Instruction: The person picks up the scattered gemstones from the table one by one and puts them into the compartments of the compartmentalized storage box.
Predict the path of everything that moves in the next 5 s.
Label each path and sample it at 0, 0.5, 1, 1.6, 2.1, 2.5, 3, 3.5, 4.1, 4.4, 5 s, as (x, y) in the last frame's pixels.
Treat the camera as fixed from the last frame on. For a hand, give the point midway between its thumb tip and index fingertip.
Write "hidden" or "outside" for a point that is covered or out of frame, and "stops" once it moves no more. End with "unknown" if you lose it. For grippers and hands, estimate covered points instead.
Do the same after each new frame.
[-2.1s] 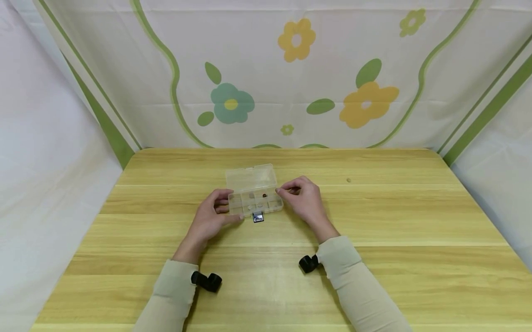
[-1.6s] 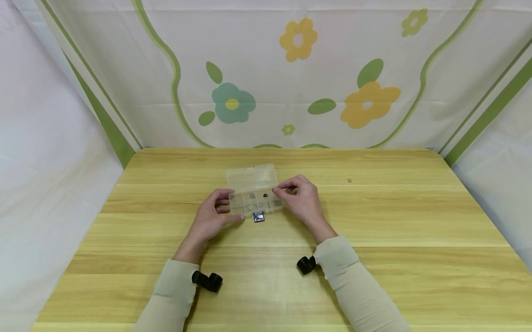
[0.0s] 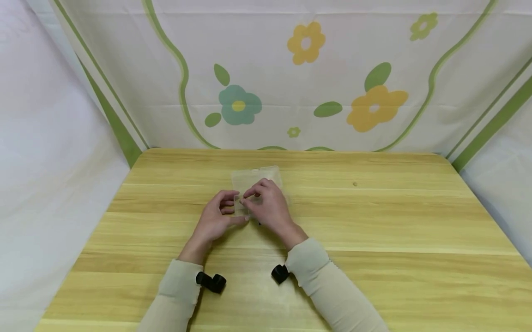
right hand: (242, 201) (242, 202) (242, 200) (253, 193) (273, 184) (293, 178) (318, 176) (338, 176) (352, 177) (354, 179) (353, 182)

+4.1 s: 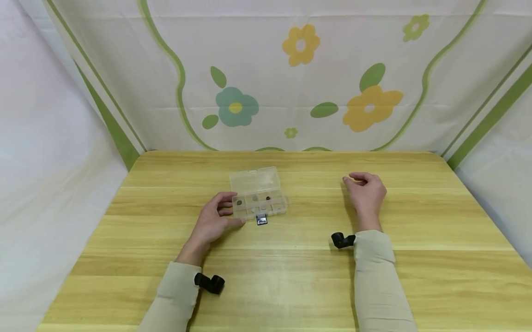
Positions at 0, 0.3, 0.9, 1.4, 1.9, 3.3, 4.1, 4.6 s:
small pale amber gemstone: hidden hidden hidden (348, 184) (349, 185) (316, 178) (297, 183) (289, 186)
right hand: (349, 177) (351, 179) (350, 181) (353, 182) (354, 183) (319, 177) (300, 182) (291, 185)

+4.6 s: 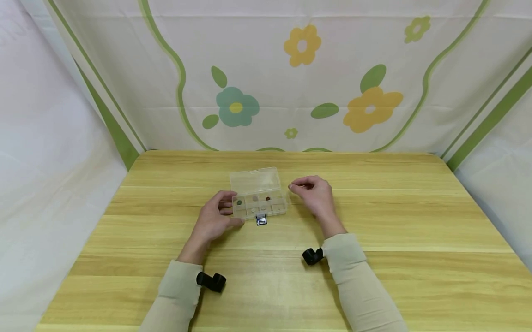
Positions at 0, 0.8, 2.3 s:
small pale amber gemstone: (289, 186) (281, 187) (247, 204)
right hand: (291, 186) (282, 188) (246, 205)

